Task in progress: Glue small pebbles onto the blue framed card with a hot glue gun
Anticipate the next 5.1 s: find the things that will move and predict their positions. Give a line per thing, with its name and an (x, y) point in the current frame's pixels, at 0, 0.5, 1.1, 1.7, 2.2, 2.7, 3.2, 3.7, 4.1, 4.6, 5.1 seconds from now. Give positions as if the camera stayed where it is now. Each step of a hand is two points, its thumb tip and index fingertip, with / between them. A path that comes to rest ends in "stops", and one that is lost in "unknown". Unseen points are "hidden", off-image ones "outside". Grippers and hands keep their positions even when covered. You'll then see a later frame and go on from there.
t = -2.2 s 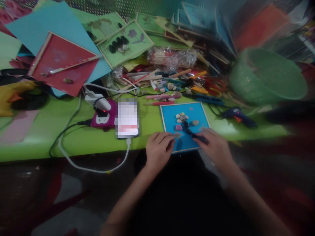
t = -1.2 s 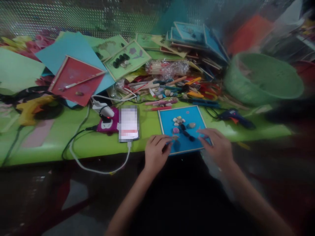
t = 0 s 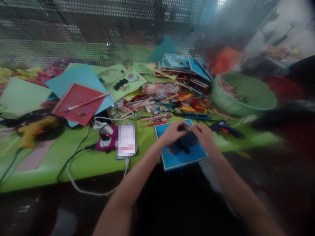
dark blue hot glue gun: (224, 127) (224, 127) (249, 117) (229, 115) (213, 111) (214, 112) (211, 117) (198, 101) (202, 95) (210, 122) (207, 123)
beige oval pebble: (188, 128) (178, 119) (179, 120) (180, 121) (174, 118) (173, 119) (173, 119) (172, 118) (174, 117) (179, 119) (179, 119)
left hand: (190, 131)/(190, 128) (182, 121)/(180, 116) (182, 124)/(181, 117) (183, 126)/(182, 118) (177, 119)/(174, 118) (177, 118)/(173, 118) (177, 118)/(173, 118) (176, 118)/(172, 117) (177, 119)/(174, 116) (182, 123)/(180, 116) (182, 123)/(180, 116)
right hand: (191, 125)/(193, 133) (230, 134)/(229, 128) (240, 129)/(244, 126) (227, 124)/(224, 121) (207, 117)/(209, 113) (206, 119)/(208, 114) (206, 121)/(208, 115) (195, 104)/(197, 100) (195, 101)/(197, 101) (204, 128)/(201, 129) (199, 128)/(203, 133)

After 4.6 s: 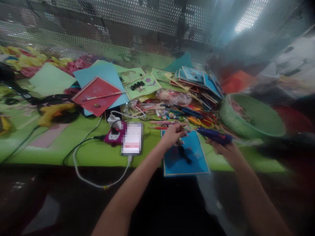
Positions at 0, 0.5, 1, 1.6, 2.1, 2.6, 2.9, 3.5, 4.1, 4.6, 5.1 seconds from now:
right hand: (210, 141)/(207, 143) (206, 141)/(208, 146) (206, 142)/(210, 148) (205, 140)/(211, 148) (207, 141)/(211, 147) (205, 142)/(209, 149) (206, 141)/(211, 150) (205, 143)/(211, 150) (206, 141)/(210, 146) stops

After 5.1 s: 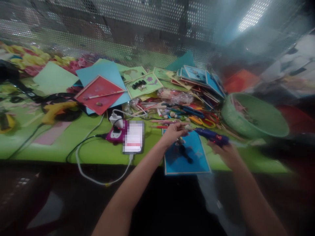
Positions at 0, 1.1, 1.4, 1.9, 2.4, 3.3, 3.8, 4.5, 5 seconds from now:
dark blue hot glue gun: (215, 138) (224, 141) (224, 142) (225, 143) (224, 142) (224, 143) (224, 142) (213, 141) (213, 140)
beige oval pebble: (188, 127) (194, 145) hidden hidden hidden (191, 147) stops
left hand: (192, 131)/(190, 125) (193, 146)/(194, 145) (192, 148)/(191, 147) (189, 148)/(190, 147) (192, 151)/(192, 147) (180, 146)/(181, 144) (175, 151)/(177, 149) (183, 158)/(183, 154) (188, 177)/(190, 170)
right hand: (207, 141)/(211, 147) (216, 142)/(215, 150) (217, 142)/(214, 150) (220, 144)/(214, 150) (218, 144)/(213, 148) (217, 144)/(214, 148) (218, 144)/(216, 150) (207, 144)/(206, 148) (207, 143)/(207, 149)

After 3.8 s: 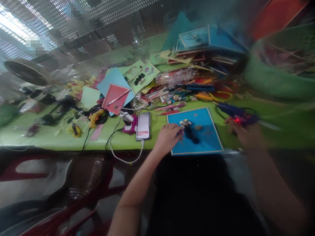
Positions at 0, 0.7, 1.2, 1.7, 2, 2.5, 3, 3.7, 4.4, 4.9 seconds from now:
dark blue hot glue gun: (239, 115) (227, 116) (226, 115) (225, 115) (226, 114) (215, 115) (214, 114) (215, 115) (213, 113) (212, 114)
pink round pebble: hidden (197, 152) (196, 146) (195, 140) (182, 113) stops
left hand: (181, 134)/(183, 131) (187, 139)/(188, 136) (195, 157)/(198, 150) (194, 139)/(197, 139) (181, 112)/(183, 108) (182, 115)/(182, 107) (184, 116)/(183, 108) stops
right hand: (228, 118)/(230, 126) (217, 121)/(219, 126) (217, 119)/(220, 127) (216, 120)/(219, 125) (216, 121)/(216, 123) (207, 124)/(207, 124) (207, 123)/(211, 124) (208, 124)/(212, 124) (206, 122)/(211, 124) unknown

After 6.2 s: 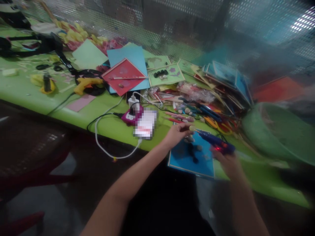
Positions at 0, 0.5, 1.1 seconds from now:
dark blue hot glue gun: (218, 143) (228, 144) (231, 148)
pink round pebble: (192, 128) (192, 125) (191, 138)
left hand: (196, 133)/(194, 126) (192, 126)/(192, 123) (189, 140)/(190, 135)
right hand: (209, 148)/(210, 148) (217, 147)/(217, 152) (222, 150)/(219, 154)

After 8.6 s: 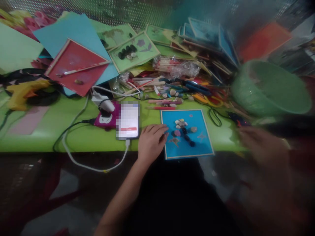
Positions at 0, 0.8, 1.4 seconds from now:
right hand: (240, 133)/(236, 131) (186, 131)/(180, 122) (185, 127)/(187, 126)

